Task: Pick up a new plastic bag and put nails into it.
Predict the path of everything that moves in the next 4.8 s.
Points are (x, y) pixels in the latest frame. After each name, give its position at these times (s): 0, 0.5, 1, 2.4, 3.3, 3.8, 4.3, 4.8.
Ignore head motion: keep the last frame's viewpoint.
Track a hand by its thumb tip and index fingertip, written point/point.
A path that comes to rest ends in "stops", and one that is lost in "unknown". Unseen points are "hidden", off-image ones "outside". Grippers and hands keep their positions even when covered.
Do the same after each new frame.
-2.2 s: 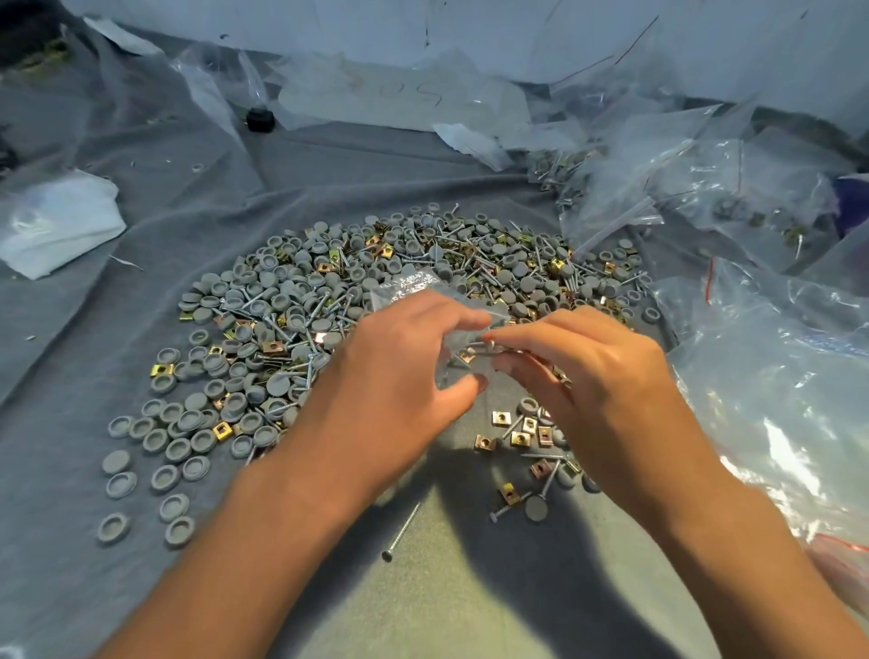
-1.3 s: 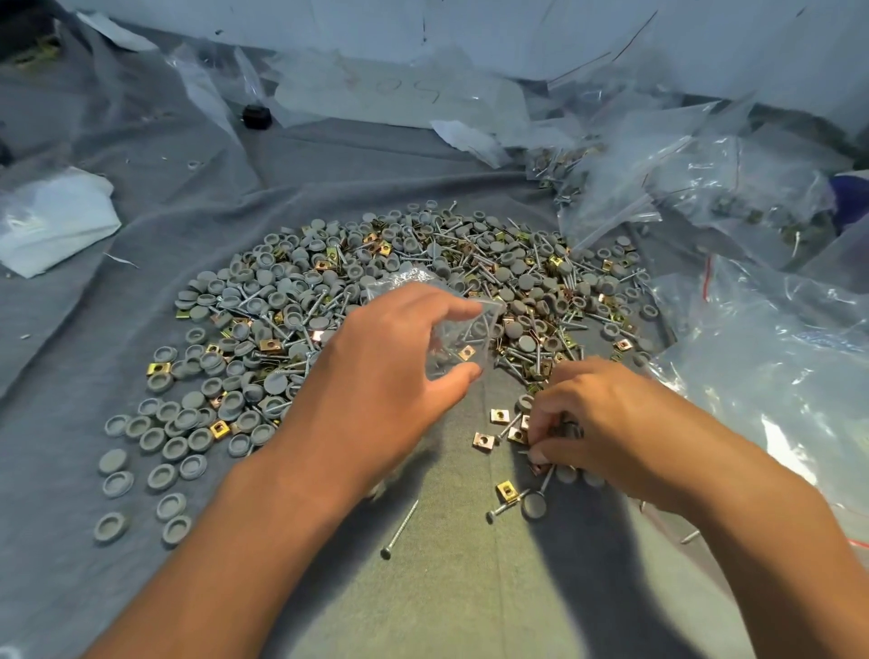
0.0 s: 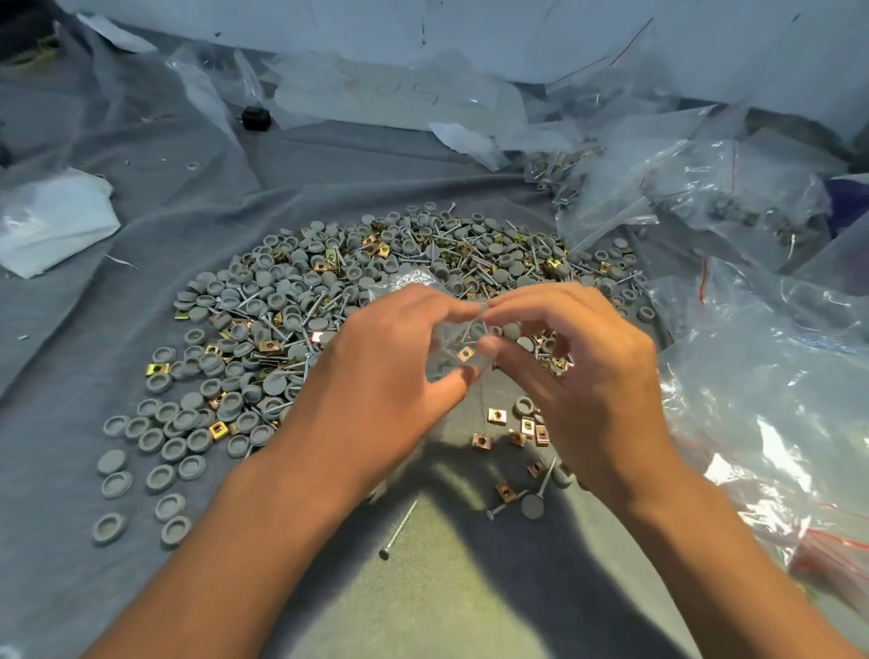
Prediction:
clear zip bag with red seal: (454, 340) (447, 323) (448, 325) (452, 327) (451, 327) (452, 327) (445, 332) (452, 330)
left hand: (484, 375)/(488, 306) (465, 351)/(463, 286) (467, 358)/(469, 288) (472, 365)/(474, 292) stops
right hand: (483, 336)/(489, 316) (485, 416)/(496, 411) (472, 428)/(475, 423) (513, 420)/(502, 416) (509, 427)/(509, 394) (508, 426)/(507, 417) (470, 335)/(475, 313) (490, 505)/(493, 481)

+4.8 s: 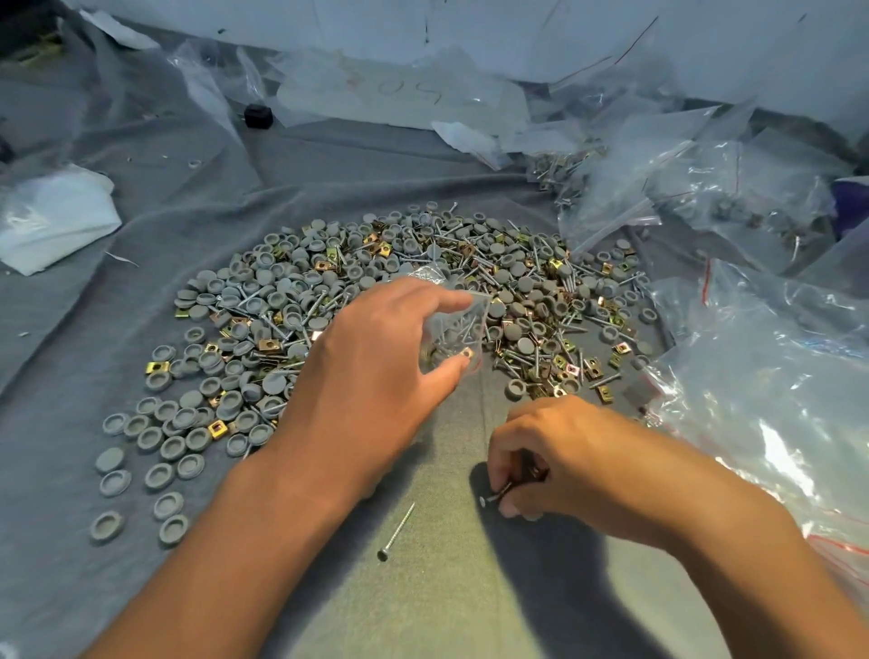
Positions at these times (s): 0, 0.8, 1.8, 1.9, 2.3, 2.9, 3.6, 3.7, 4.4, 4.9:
right hand: (489, 507)/(492, 483) (513, 468)/(514, 446) (527, 296)/(533, 285) (524, 308)/(526, 294) (516, 345)/(514, 329) (527, 349)/(521, 334) (525, 332)/(530, 317) (530, 328)/(535, 314) (529, 293)/(537, 275) (495, 338)/(488, 313)

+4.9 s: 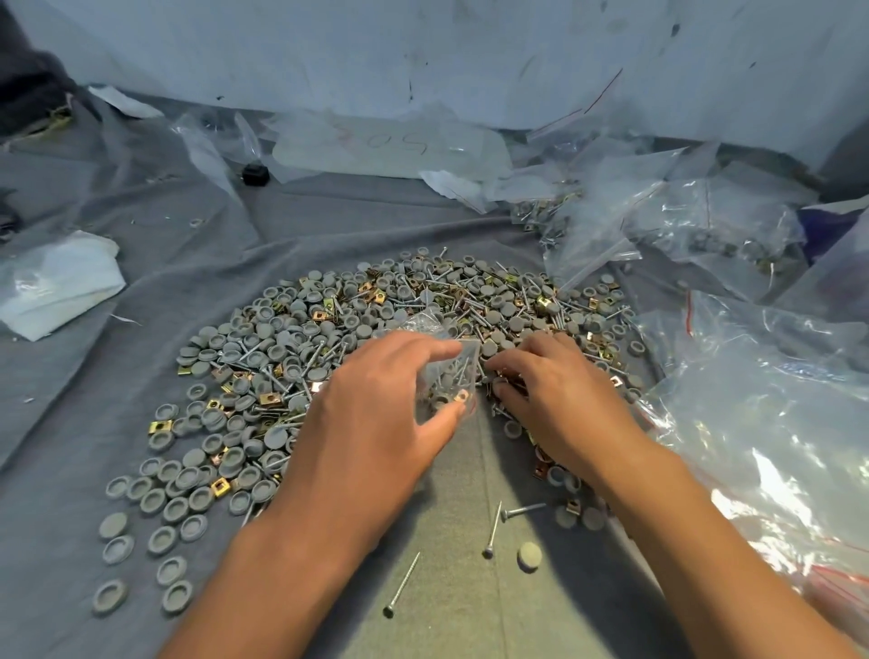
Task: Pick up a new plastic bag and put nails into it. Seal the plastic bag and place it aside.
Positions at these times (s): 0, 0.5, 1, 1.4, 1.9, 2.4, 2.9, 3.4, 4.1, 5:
clear zip bag with red seal: (448, 372) (399, 343) (422, 359) (422, 351) (418, 350) (412, 366) (438, 343) (461, 411) (450, 427) (481, 416)
left hand: (476, 412)/(467, 341) (420, 368)/(411, 295) (445, 396)/(441, 320) (446, 379)/(438, 306) (442, 382)/(436, 306) (449, 387)/(445, 316) (447, 363)/(462, 294) (435, 366)/(417, 313) (454, 375)/(435, 336) (447, 374)/(385, 356)
right hand: (489, 379)/(481, 355) (503, 346)/(506, 338) (457, 337)/(462, 319) (494, 350)/(485, 322) (488, 362)/(479, 344) (434, 348)/(438, 331) (498, 317)/(488, 312) (500, 352)/(495, 354) (468, 367)/(463, 369) (500, 373)/(525, 330)

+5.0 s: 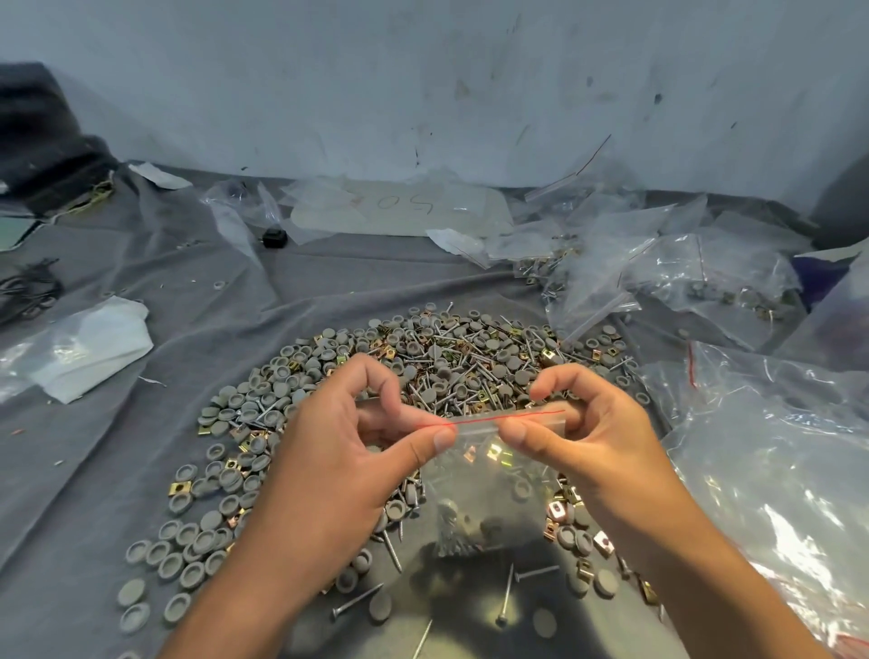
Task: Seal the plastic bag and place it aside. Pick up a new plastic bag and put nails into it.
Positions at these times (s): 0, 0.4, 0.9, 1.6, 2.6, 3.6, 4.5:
clear zip bag with red seal: (489, 482) (473, 477) (532, 240) hidden hidden hidden hidden
clear zip bag with red seal: hidden hidden hidden (774, 512) (477, 399) (477, 437) (365, 341)
long steel nail: (422, 640) (422, 640) (422, 640) (422, 640) (422, 640) (422, 640) outside
steel nail: (506, 595) (506, 595) (506, 595) (506, 595) (506, 595) (506, 441) hidden
left hand: (455, 440)/(397, 424) (459, 429)/(397, 420) (422, 393)/(390, 342) (451, 427)/(432, 366) (445, 417)/(422, 407) (491, 504)/(476, 427) (387, 375)/(343, 316)
right hand: (505, 440)/(527, 396) (496, 447)/(495, 389) (568, 172)/(578, 160) (747, 504)/(754, 499) (466, 443)/(477, 449) (507, 437)/(511, 433) outside/(396, 634)

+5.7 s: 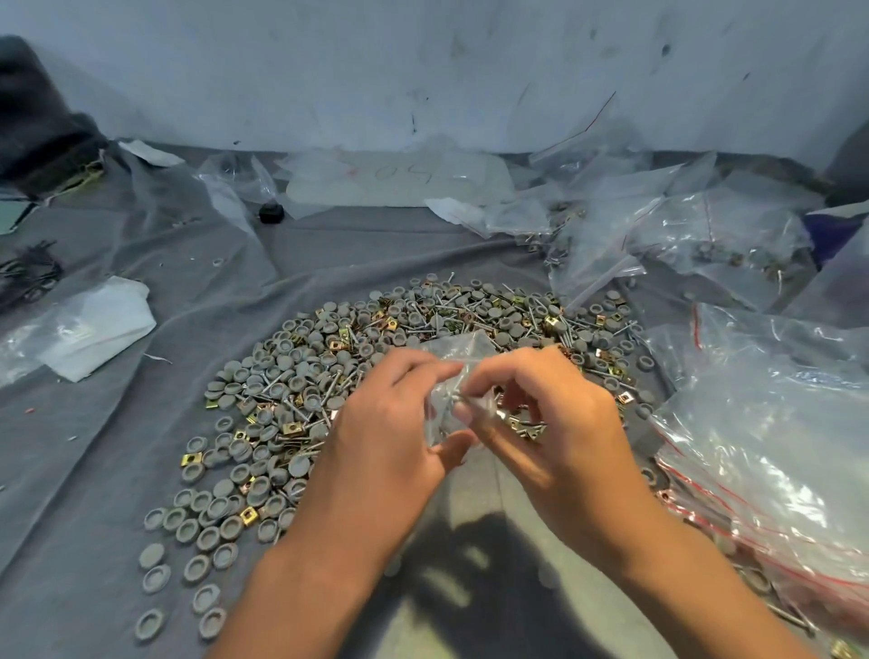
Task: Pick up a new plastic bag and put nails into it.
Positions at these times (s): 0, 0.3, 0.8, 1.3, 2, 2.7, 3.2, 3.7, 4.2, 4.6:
clear zip bag with red seal: (455, 383) (461, 394) (442, 365) (449, 377) (463, 390) (332, 290) (356, 347) (360, 346) (426, 376) (422, 371)
left hand: (477, 447)/(464, 369) (485, 447)/(478, 368) (460, 408)/(442, 343) (472, 422)/(453, 352) (495, 441)/(476, 369) (344, 324)/(291, 265) (367, 384)/(355, 325) (374, 383)/(360, 320) (452, 418)/(447, 351) (446, 411)/(444, 338)
right hand: (457, 406)/(465, 391) (473, 413)/(473, 377) (517, 437)/(517, 421) (506, 420)/(509, 420) (506, 373)/(505, 368) (449, 421)/(446, 419) (393, 476)/(391, 455) (370, 502)/(353, 483) (455, 381)/(433, 346) (445, 383)/(442, 362)

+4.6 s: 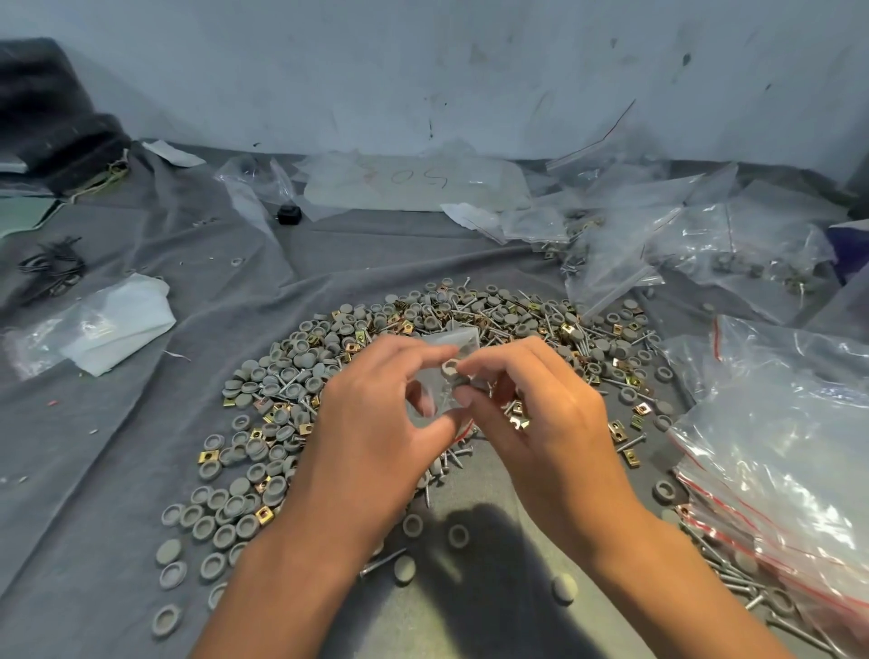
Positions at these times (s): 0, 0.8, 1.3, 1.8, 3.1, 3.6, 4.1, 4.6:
clear zip bag with red seal: (443, 376) (418, 352) (414, 350) (419, 356) (453, 381) (408, 354) (400, 347) (446, 376)
left hand: (465, 417)/(465, 344) (426, 389)/(424, 329) (420, 386)/(419, 329) (426, 390)/(424, 333) (444, 398)/(446, 348) (391, 353)/(396, 328) (413, 376)/(390, 305) (460, 410)/(449, 337)
right hand: (465, 389)/(463, 368) (439, 571)/(438, 528) (400, 541)/(393, 527) (399, 523)/(390, 501) (474, 395)/(492, 395) (425, 482)/(423, 444) (415, 450)/(412, 440) (486, 382)/(485, 354)

